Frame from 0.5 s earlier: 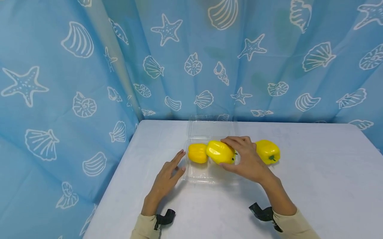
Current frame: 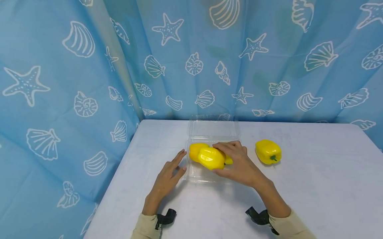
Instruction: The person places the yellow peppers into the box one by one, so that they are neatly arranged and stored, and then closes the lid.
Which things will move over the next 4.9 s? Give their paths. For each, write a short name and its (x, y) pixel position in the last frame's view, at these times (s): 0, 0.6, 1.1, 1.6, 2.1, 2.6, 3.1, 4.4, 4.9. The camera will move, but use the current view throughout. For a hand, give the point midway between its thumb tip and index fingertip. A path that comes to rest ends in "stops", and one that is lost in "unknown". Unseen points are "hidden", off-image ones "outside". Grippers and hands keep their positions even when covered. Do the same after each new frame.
yellow bell pepper: (211, 158) (204, 165) (201, 166) (202, 168) stops
right hand: (214, 157) (208, 163) (205, 165) (206, 165) (206, 165) (216, 154) (238, 145) (267, 141) (269, 142)

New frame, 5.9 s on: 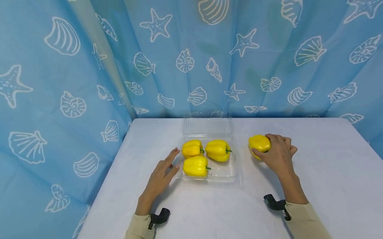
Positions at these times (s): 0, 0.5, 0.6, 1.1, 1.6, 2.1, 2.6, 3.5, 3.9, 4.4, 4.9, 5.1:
yellow bell pepper: (260, 146) (263, 143) (263, 142) (262, 141) (259, 142) (253, 143) (246, 146) (239, 149) (234, 151) (229, 154) (225, 157) (225, 158)
right hand: (260, 142) (263, 138) (263, 138) (261, 137) (258, 139) (254, 140) (247, 143) (241, 146) (236, 149) (231, 152) (228, 154) (228, 155)

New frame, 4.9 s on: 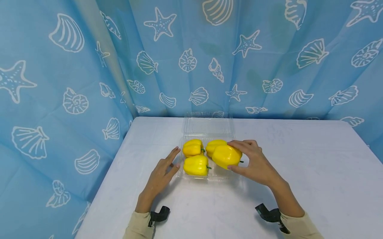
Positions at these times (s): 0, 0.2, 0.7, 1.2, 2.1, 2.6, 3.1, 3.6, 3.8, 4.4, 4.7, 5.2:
yellow bell pepper: (227, 157) (226, 157) (224, 160) (224, 163) (224, 164) stops
right hand: (229, 154) (229, 155) (227, 158) (226, 161) (226, 161) (227, 161) (228, 161) (227, 161) stops

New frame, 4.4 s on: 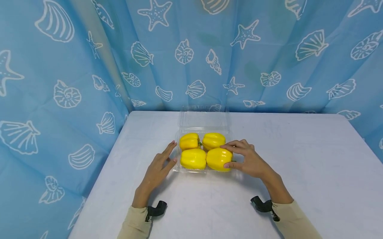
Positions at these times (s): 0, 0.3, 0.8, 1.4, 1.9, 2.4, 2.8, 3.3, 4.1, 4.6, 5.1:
right hand: (224, 156) (223, 156) (221, 156) (221, 156) (222, 154) (237, 136) (238, 134) (234, 129) (232, 123) (230, 121) (229, 121)

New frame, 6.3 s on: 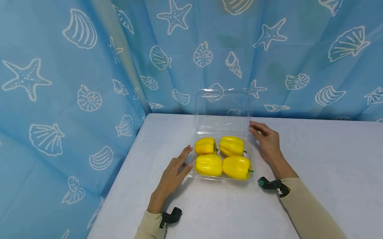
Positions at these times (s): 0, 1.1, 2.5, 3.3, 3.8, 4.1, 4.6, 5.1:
clear plastic box with hinged lid: (222, 144) (223, 146) (222, 153) (222, 156) stops
right hand: (251, 125) (252, 131) (255, 135) (254, 137) (257, 139) (260, 144) (263, 164) (263, 172)

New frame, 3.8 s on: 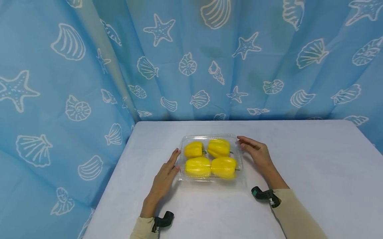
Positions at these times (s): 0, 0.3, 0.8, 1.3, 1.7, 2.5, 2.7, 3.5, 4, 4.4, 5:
right hand: (241, 140) (244, 144) (247, 162) (247, 170) (246, 172) (242, 175) (242, 175) (243, 177) (243, 175) (246, 164) (244, 164)

